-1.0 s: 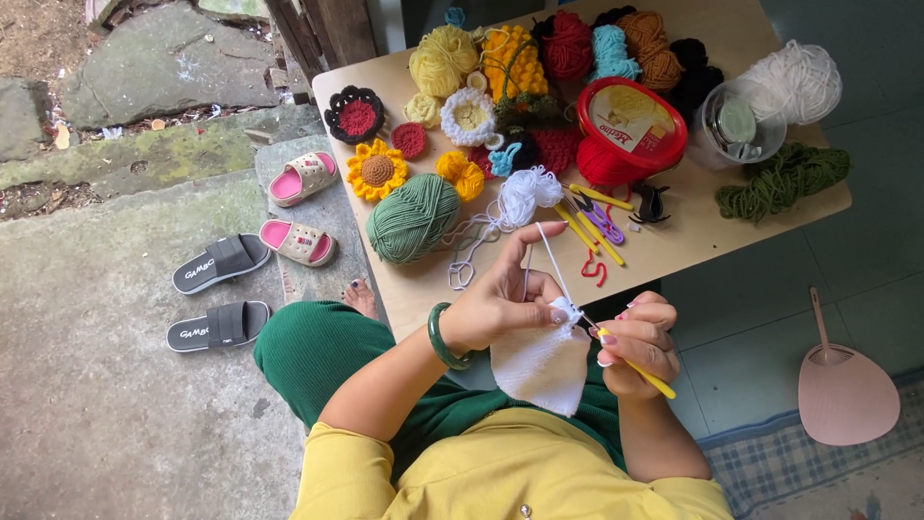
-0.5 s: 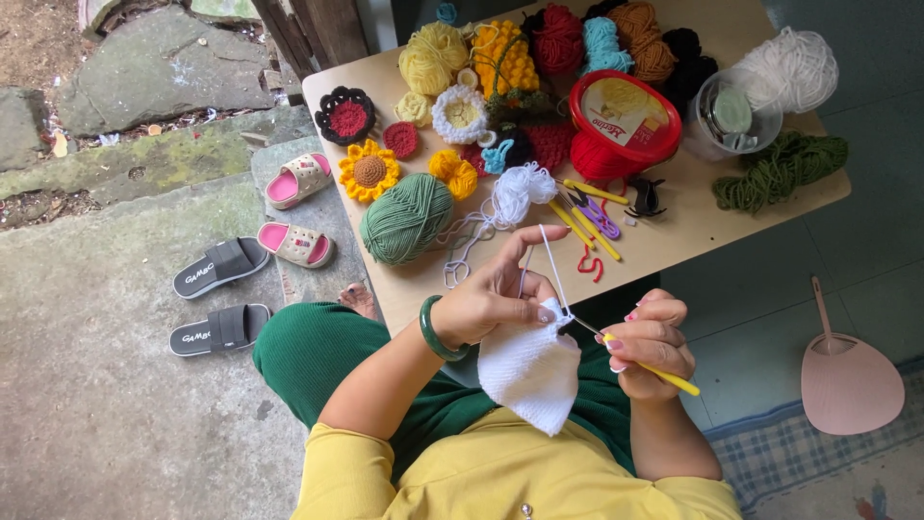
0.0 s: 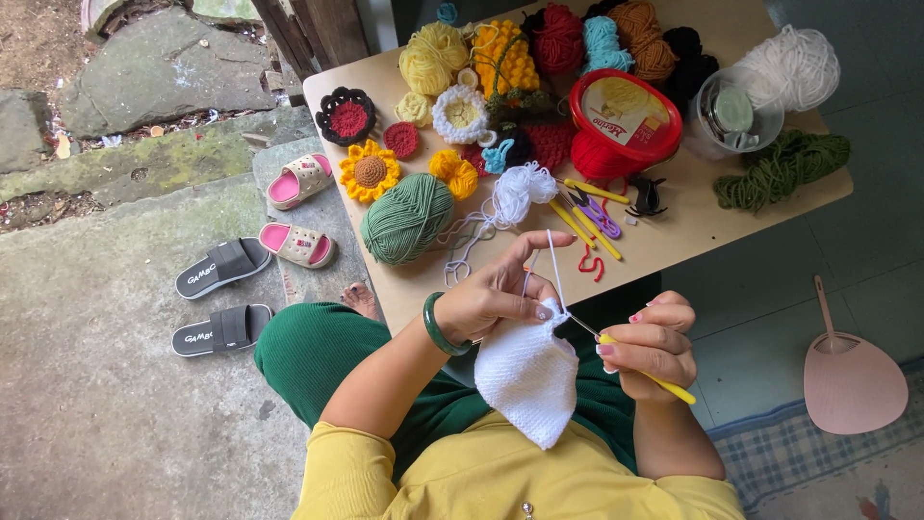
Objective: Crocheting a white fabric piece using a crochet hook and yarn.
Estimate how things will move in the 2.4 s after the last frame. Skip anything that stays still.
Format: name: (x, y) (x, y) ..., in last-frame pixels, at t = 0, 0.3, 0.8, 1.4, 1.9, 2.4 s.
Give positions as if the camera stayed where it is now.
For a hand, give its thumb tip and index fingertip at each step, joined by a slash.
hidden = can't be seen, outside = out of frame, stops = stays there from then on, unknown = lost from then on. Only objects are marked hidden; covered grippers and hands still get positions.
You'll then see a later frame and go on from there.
yellow-handled crochet hook: (638, 364) (649, 358) (649, 351) (645, 342) (624, 351) (627, 311)
white crocheted fabric piece: (527, 377) (525, 378) (525, 372) (534, 355) (545, 366) (550, 352)
left hand: (548, 317)/(566, 241) (547, 318)/(567, 244) (548, 320)/(567, 242) (562, 314)/(562, 224) (566, 325)/(566, 234) (560, 307)/(560, 239)
right hand: (609, 357)/(599, 356) (620, 359)/(605, 354) (623, 353)/(607, 344) (614, 344)/(605, 331) (575, 337)/(577, 327) (599, 316)/(593, 308)

